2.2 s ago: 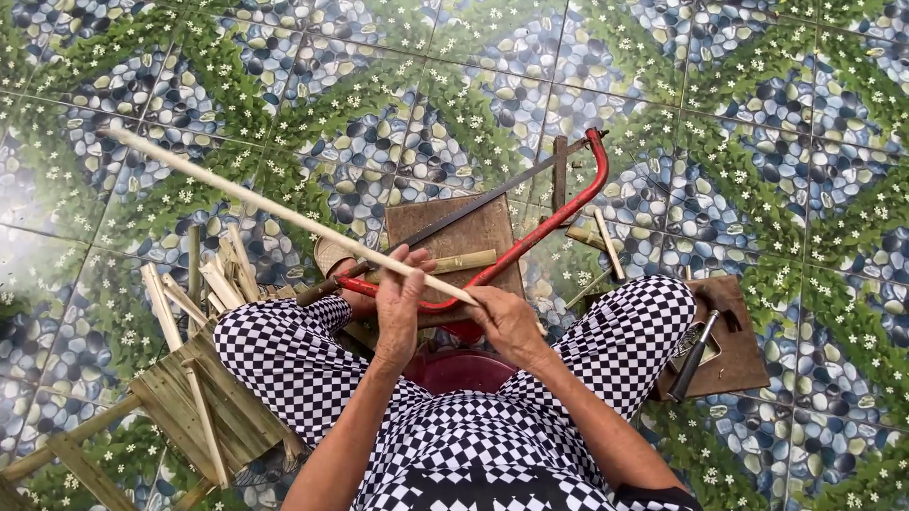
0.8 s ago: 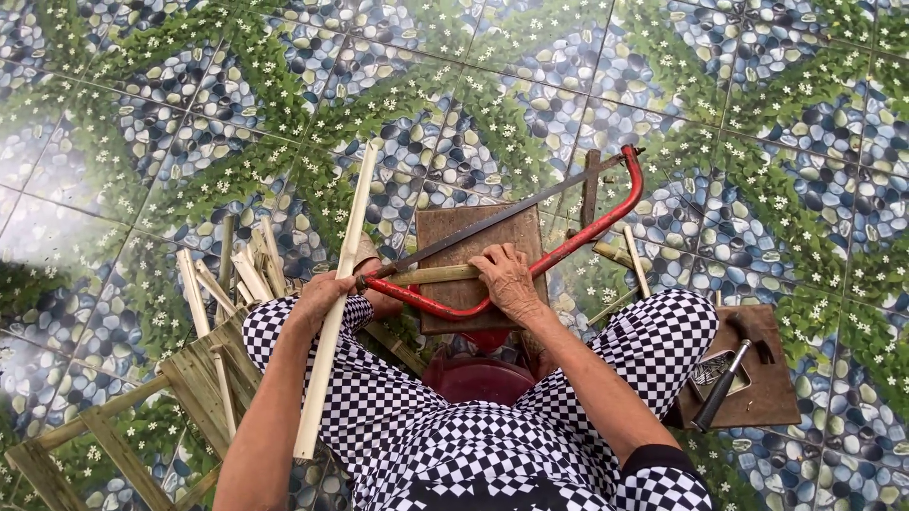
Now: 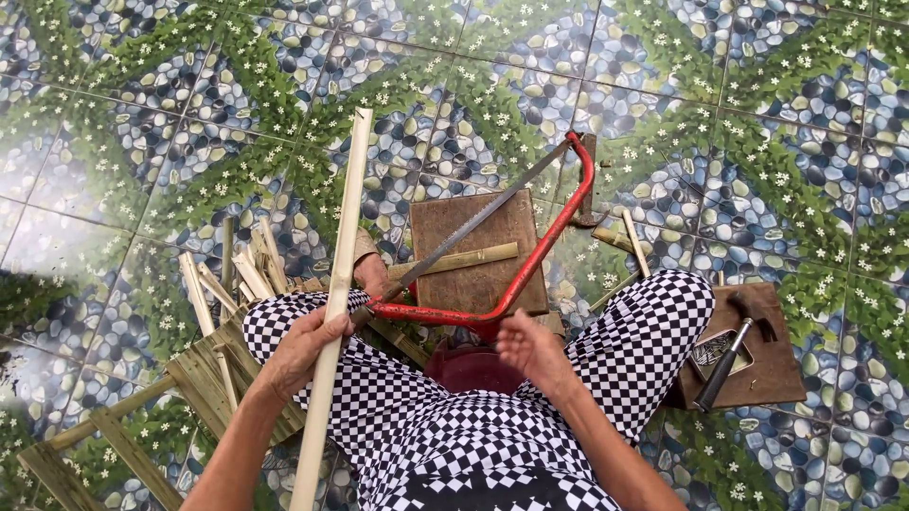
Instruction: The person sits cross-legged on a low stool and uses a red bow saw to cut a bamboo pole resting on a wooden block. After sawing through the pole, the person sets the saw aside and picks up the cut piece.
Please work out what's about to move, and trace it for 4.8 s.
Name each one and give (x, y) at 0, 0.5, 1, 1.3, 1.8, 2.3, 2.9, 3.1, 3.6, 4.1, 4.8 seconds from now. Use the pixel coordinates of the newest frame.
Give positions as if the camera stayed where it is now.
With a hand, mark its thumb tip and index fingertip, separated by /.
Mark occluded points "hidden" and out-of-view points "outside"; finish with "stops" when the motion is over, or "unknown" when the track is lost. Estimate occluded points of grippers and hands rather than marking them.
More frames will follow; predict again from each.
long split bamboo strip: (337, 305) (409, 297) (454, 237) (417, 284) (453, 256) (477, 229) (404, 217) (364, 251) (359, 270) (366, 272) (382, 264)
red bow saw: (534, 261) (553, 241) (755, 129) (820, 157) (825, 202) (822, 202) (788, 198) (758, 188) (641, 164) (586, 133) (598, 164)
left hand: (349, 315)/(352, 330) (402, 370)/(406, 370) (431, 306)/(430, 322) (442, 287)/(435, 264) (462, 272)/(457, 244) (481, 249)/(478, 231) (402, 216)/(397, 213) (389, 258)/(379, 235) (375, 276)/(363, 266) (376, 281)/(364, 279) (402, 275)/(401, 256)
right hand: (518, 309)/(502, 323) (462, 306)/(461, 302) (631, 211)/(633, 213) (729, 286)/(716, 293) (734, 376)/(724, 395) (732, 402)/(719, 421) (722, 399)/(696, 395) (705, 391)/(682, 389) (614, 331)/(604, 338) (555, 259)/(556, 261) (562, 260)/(566, 251)

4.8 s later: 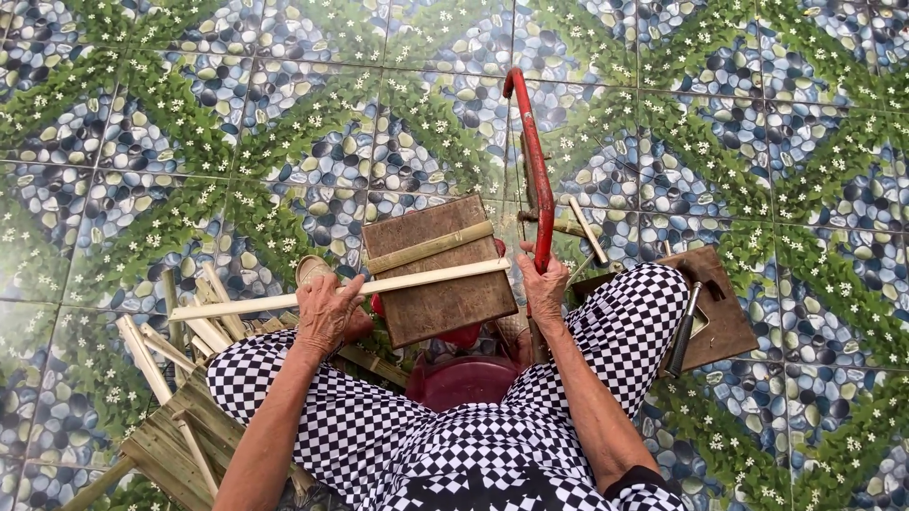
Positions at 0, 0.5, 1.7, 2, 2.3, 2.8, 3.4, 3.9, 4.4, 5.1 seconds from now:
long split bamboo strip: (341, 291) (353, 287) (184, 239) (339, 276) (346, 277) (389, 288) (368, 265) (389, 256) (396, 252) (358, 260)
red bow saw: (537, 159) (517, 173) (521, 142) (506, 139) (514, 134) (509, 134) (575, 126) (627, 148) (614, 151) (558, 167)
short bamboo piece: (430, 247) (430, 247) (430, 247) (430, 247) (430, 247) (430, 247) (443, 238) (468, 230) (476, 231) hidden
left hand: (364, 298)/(360, 279) (376, 294)/(367, 278) (194, 234)/(200, 227) (323, 270)/(328, 265) (335, 270)/(340, 264) (422, 280)/(401, 253) (430, 254)/(429, 240) (458, 247)/(458, 236) (457, 234)/(446, 210) (450, 249)/(451, 220)
right hand: (520, 256)/(522, 247) (514, 262)/(517, 253) (512, 258)/(514, 255) (504, 259)/(504, 265) (508, 260)/(508, 264) (508, 269)/(510, 274) (560, 269)/(550, 268) (590, 286)/(580, 285) (587, 287)/(576, 285) (544, 280)/(545, 278)

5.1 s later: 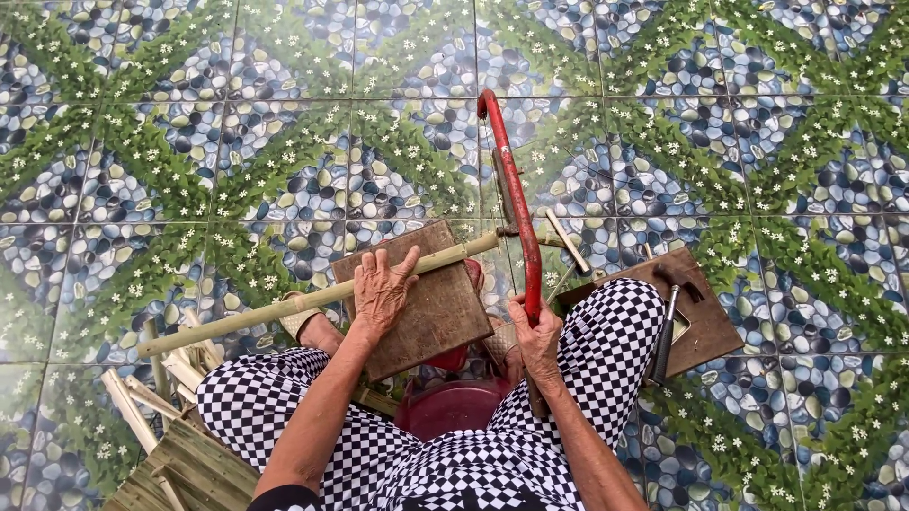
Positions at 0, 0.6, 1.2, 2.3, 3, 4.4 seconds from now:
red bow saw: (514, 187) (499, 172) (501, 167) (501, 170) (553, 109) (497, 273)
left hand: (417, 277)/(416, 248) (417, 277)/(416, 247) (411, 278)/(415, 248) (434, 272)/(431, 256) stops
right hand: (511, 301)/(512, 299) (492, 244)/(496, 240) (489, 243)/(495, 237) (489, 245)/(495, 239) (551, 272)/(550, 264) (522, 401)/(530, 389)

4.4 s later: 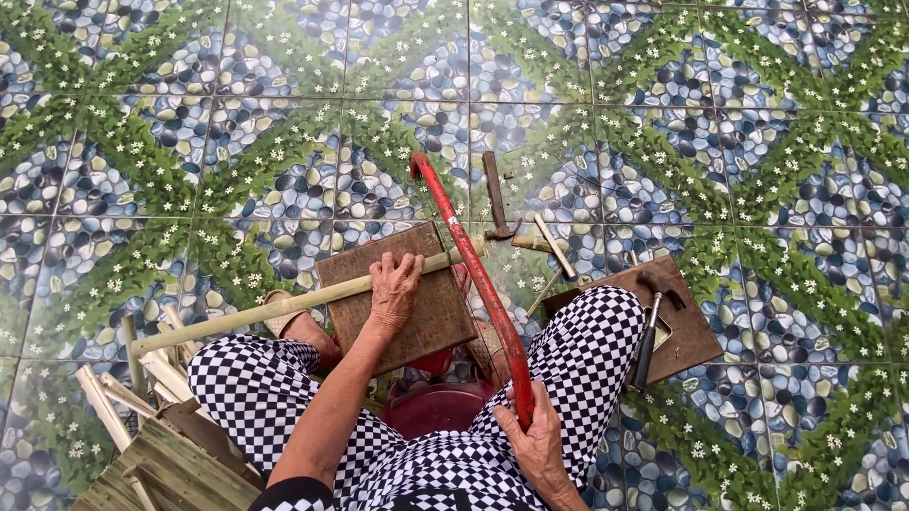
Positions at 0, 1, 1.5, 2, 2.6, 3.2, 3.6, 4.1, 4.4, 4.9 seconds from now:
red bow saw: (479, 277) (498, 262) (483, 273) (495, 266) (492, 267) (489, 264) (491, 260) (485, 267) stops
left hand: (406, 274)/(418, 255) (414, 281)/(430, 250) (416, 279)/(430, 252) (415, 285)/(433, 253) (416, 288)/(432, 254) stops
right hand: (500, 406)/(509, 393) (518, 429)/(536, 394) (518, 430)/(531, 399) (519, 432)/(531, 403) (520, 433)/(530, 402) (516, 424)/(523, 394) (517, 418)/(523, 393) (517, 432)/(528, 398) (516, 432)/(524, 404) (512, 433)/(519, 408)

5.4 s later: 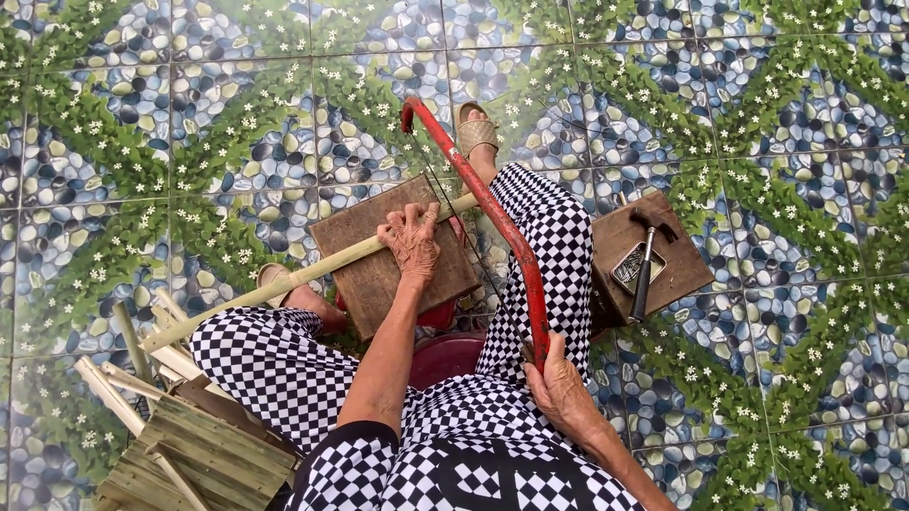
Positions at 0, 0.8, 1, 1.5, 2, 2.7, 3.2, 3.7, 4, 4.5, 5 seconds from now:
red bow saw: (494, 210) (493, 212) (491, 214) (496, 217) (491, 221) (492, 212) (490, 214) (497, 211) (534, 203) (537, 151) (471, 169)
right hand: (526, 366)/(533, 344) (525, 368)/(537, 340) (527, 368)/(540, 335) (528, 371)/(538, 343) (530, 376)/(538, 346) (534, 372)/(541, 346) (529, 373)/(536, 346) (528, 371)/(540, 348) (542, 360)/(551, 348) (545, 343)/(556, 323) (505, 312)/(512, 290)

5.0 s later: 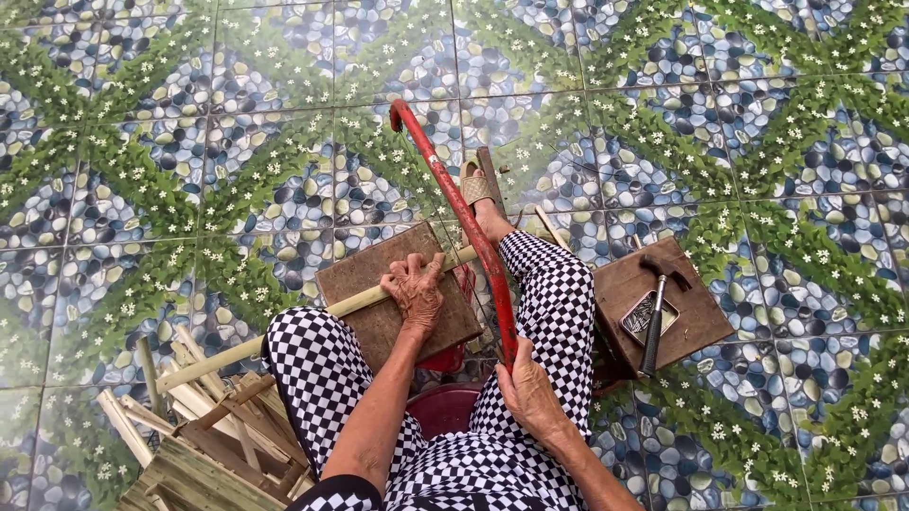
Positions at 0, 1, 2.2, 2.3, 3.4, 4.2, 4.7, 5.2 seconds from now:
red bow saw: (466, 220) (460, 231) (467, 236) (463, 238) (467, 244) (470, 245) stops
left hand: (427, 289)/(440, 255) (428, 286)/(442, 258) (435, 289)/(440, 260) (426, 289)/(439, 261) (430, 296)/(443, 262) (426, 294)/(443, 262) (423, 291)/(435, 270) (429, 293)/(437, 275)
right hand: (499, 364)/(506, 342) (494, 367)/(496, 347) (494, 370)/(497, 354) (492, 371)/(495, 358) (491, 377)/(495, 363) (501, 383)/(505, 368) stops

